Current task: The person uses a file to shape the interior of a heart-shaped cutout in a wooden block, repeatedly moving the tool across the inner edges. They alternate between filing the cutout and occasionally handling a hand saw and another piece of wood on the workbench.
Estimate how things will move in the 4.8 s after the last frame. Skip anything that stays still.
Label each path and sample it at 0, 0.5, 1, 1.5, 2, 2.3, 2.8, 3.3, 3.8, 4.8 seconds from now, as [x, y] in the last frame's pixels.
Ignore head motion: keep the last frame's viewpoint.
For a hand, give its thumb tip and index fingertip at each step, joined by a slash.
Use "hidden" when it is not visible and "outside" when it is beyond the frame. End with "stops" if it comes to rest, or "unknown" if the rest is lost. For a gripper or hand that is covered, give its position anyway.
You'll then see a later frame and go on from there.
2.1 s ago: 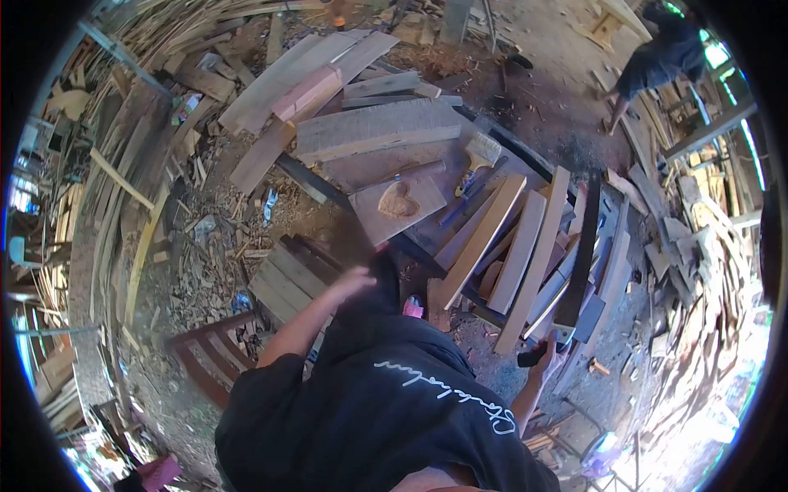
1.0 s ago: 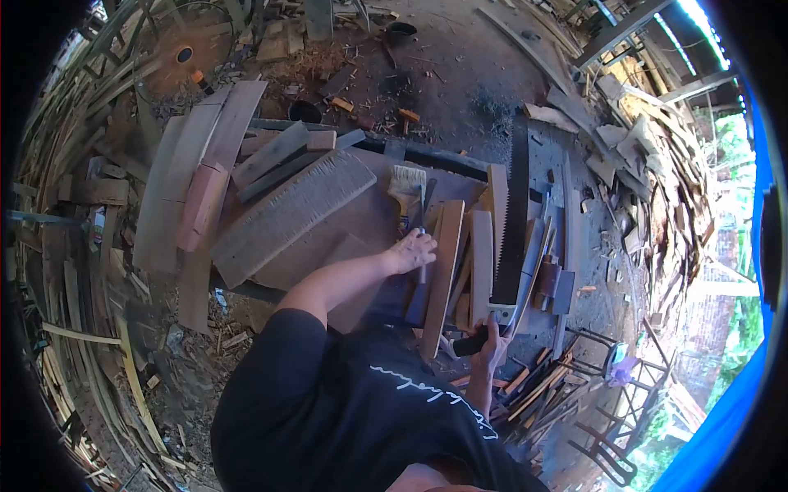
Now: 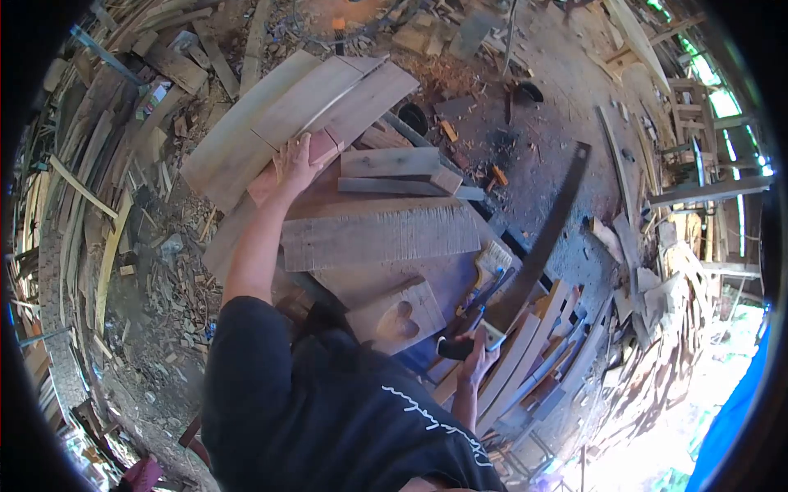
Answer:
hand saw: [537, 258] [470, 265] [451, 265] [451, 272] [445, 264] [444, 273] [443, 266] [402, 277] [395, 307] [400, 294]
reddish wooden block: [293, 169] [389, 227] [385, 234] [380, 232] [384, 230] [382, 224] [384, 227] [341, 226] [344, 217] [342, 219]
left hand: [320, 168]/[307, 135] [418, 244]/[429, 215] [433, 225]/[420, 215] [428, 209]/[423, 203] [430, 204]/[424, 206] [431, 205]/[420, 208] [437, 211]/[427, 213] [399, 219]/[393, 213] [395, 212]/[392, 208] [407, 219]/[392, 209]
right hand: [479, 329]/[481, 329] [454, 335]/[460, 332] [448, 337]/[453, 337] [442, 312]/[454, 307] [441, 319]/[449, 318] [436, 338]/[442, 340] [431, 342]/[446, 330] [386, 342]/[401, 335] [376, 360]/[389, 358] [381, 337]/[392, 340]

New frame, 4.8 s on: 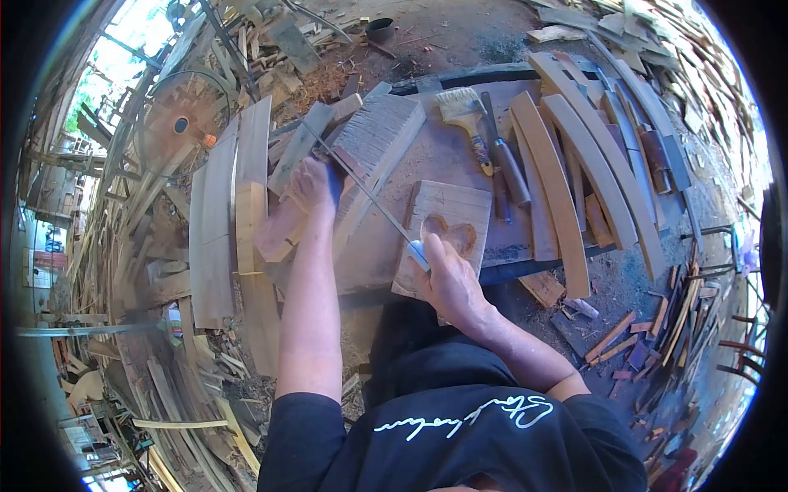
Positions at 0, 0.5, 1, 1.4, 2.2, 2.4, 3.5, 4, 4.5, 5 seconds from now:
hand saw: [372, 199] [376, 198] [368, 193] [360, 195] [367, 195] [375, 202] [380, 198] [370, 183] [372, 207] [388, 205]
reddish wooden block: [293, 216] [304, 208] [304, 208] [304, 208] [303, 209] [301, 208] [298, 205] [297, 207] [302, 200] [294, 207]
wooden block with heart cutout: [445, 239] [449, 230] [414, 217] [407, 218] stops
left hand: [327, 152]/[317, 165] [449, 303]/[426, 268] [441, 291]/[424, 252] [367, 240]/[354, 222] [327, 162]/[321, 162] [318, 155]/[315, 159] [324, 155]/[321, 156] [319, 148]/[315, 154] [336, 189]/[315, 164] [323, 169]/[317, 148]
right hand: [414, 264]/[428, 253] [422, 259]/[433, 243] [421, 257]/[433, 243] [411, 258]/[430, 249] [410, 255]/[420, 241] [425, 271]/[433, 254] [430, 266]/[441, 254] [421, 250]/[435, 241] [418, 277]/[430, 263] [435, 281]/[446, 267]

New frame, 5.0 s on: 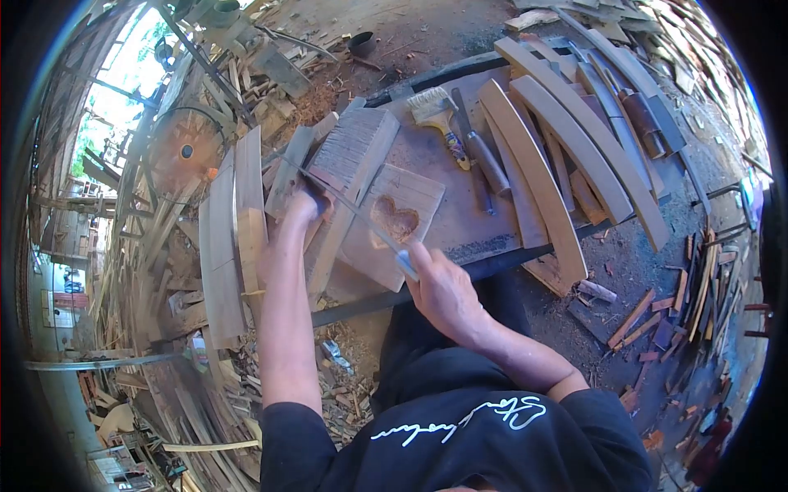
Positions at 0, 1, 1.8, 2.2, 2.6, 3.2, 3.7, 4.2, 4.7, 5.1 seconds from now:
hand saw: [355, 212] [340, 198] [346, 208] [351, 212] [363, 220] [339, 200] [321, 188] stops
left hand: [312, 187]/[304, 169] [311, 174]/[309, 175] [320, 199]/[295, 172] [321, 195]/[293, 171] [325, 194]/[296, 166] [318, 201]/[299, 166] [322, 193]/[298, 164] [323, 201]/[302, 166] [329, 184]/[296, 166] [331, 186]/[300, 167]
right hand: [410, 279]/[418, 263] [389, 243]/[392, 228] [386, 253]/[398, 241] [391, 262]/[403, 252] [404, 269]/[412, 256] [385, 245]/[394, 235] [360, 231]/[372, 220] [370, 233]/[380, 220] [367, 229]/[378, 222] [367, 234]/[378, 228]

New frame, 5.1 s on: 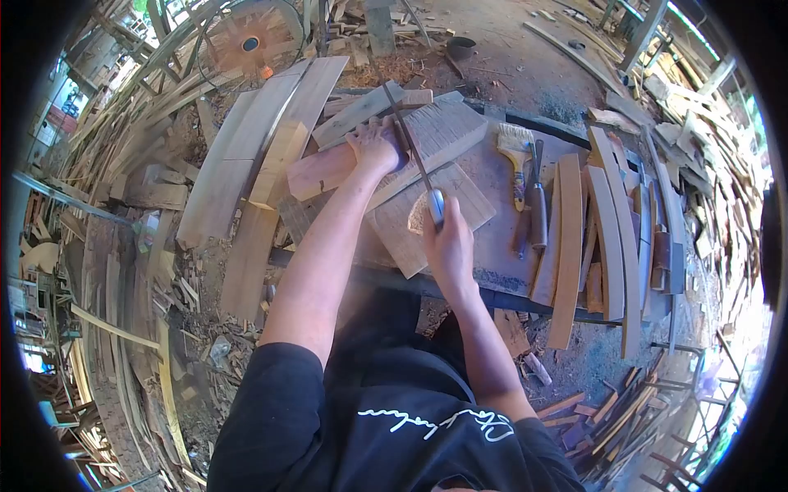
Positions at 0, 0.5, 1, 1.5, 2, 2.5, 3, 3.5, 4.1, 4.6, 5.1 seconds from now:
hand saw: [414, 150] [410, 148] [394, 152] [400, 161] [400, 155] [403, 162] [401, 157] [403, 157] [405, 159] [418, 174] [429, 162]
reddish wooden block: [341, 164] [347, 167] [331, 179] [329, 179] [330, 176] [330, 174] [334, 167] [340, 169] [335, 181] [344, 192] [335, 178]
left hand: [403, 151]/[383, 117] [399, 148]/[387, 122] [373, 136]/[368, 134] [376, 136]/[369, 137] [370, 125]/[366, 126] [382, 130]/[374, 135] [379, 130]/[374, 133] [386, 136]/[379, 132] [398, 151]/[387, 147] [397, 183]/[376, 153] [379, 143]/[369, 144]
right hand: [430, 215]/[443, 215] [436, 225]/[453, 222] [423, 230]/[438, 226] [431, 237]/[447, 228] [429, 224]/[444, 222] [440, 243]/[456, 241] [431, 237]/[448, 239] [431, 235]/[450, 233] [439, 252]/[455, 248] [449, 277]/[463, 276] [448, 271]/[461, 274]

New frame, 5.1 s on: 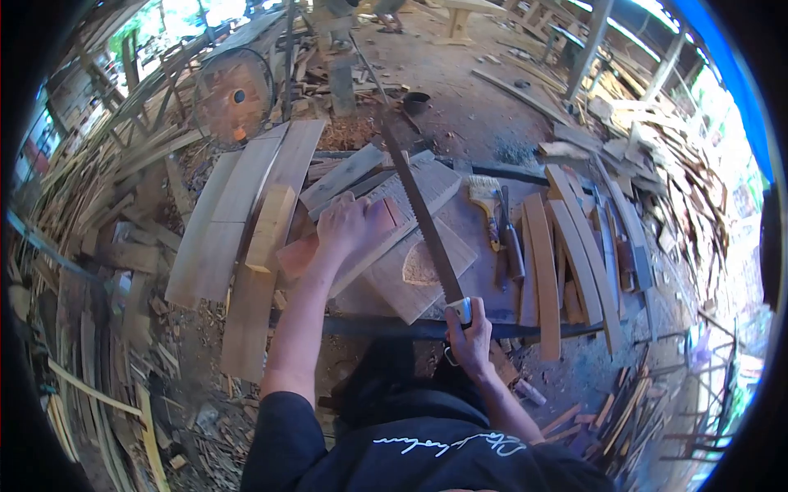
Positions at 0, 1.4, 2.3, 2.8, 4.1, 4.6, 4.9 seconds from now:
hand saw: [424, 219] [411, 248] [410, 243] [416, 252] [426, 257] [413, 221] [411, 221]
reddish wooden block: [337, 239] [338, 229] [322, 233] [325, 231] [335, 228] stops
left hand: [377, 205]/[365, 206] [396, 217]/[375, 191] [369, 190]/[359, 197] [368, 191]/[354, 197] [372, 194]/[360, 196] [377, 193]/[363, 195] [378, 191]/[367, 193]
right hand: [451, 310]/[462, 311] [418, 310]/[432, 306] [429, 318]/[441, 307] [437, 325]/[447, 313] [445, 329]/[455, 323] [425, 294]/[438, 286] [429, 286]/[437, 277]

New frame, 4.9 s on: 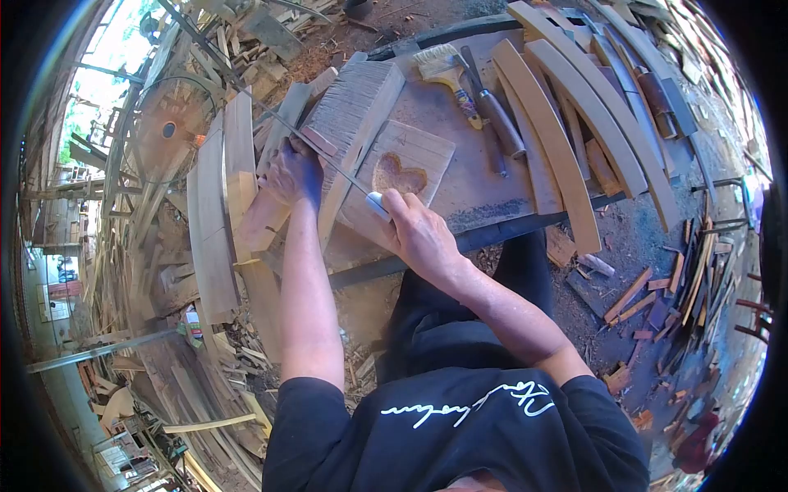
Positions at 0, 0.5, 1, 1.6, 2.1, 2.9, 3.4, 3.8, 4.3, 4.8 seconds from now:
hand saw: [325, 157] [319, 147] [343, 167] [373, 190] [328, 152] [326, 155] [318, 146] [313, 140] stops
reddish wooden block: [281, 194] [282, 191] [286, 192] [285, 191] [281, 187] [276, 184] stops
left hand: [294, 137]/[292, 143] [299, 139]/[295, 142] [298, 133]/[296, 140] [297, 134]/[292, 139] [297, 132]/[293, 134] [292, 126]/[290, 130] [294, 127]/[291, 131] [289, 122]/[288, 125] stops
right hand: [384, 220]/[390, 205] [371, 214]/[380, 199] [399, 237]/[408, 223] [435, 266]/[441, 251] [382, 216]/[389, 204] [380, 217]/[384, 202] [370, 206]/[376, 193] [365, 192]/[368, 175] [364, 194]/[373, 177] [352, 187]/[366, 176]

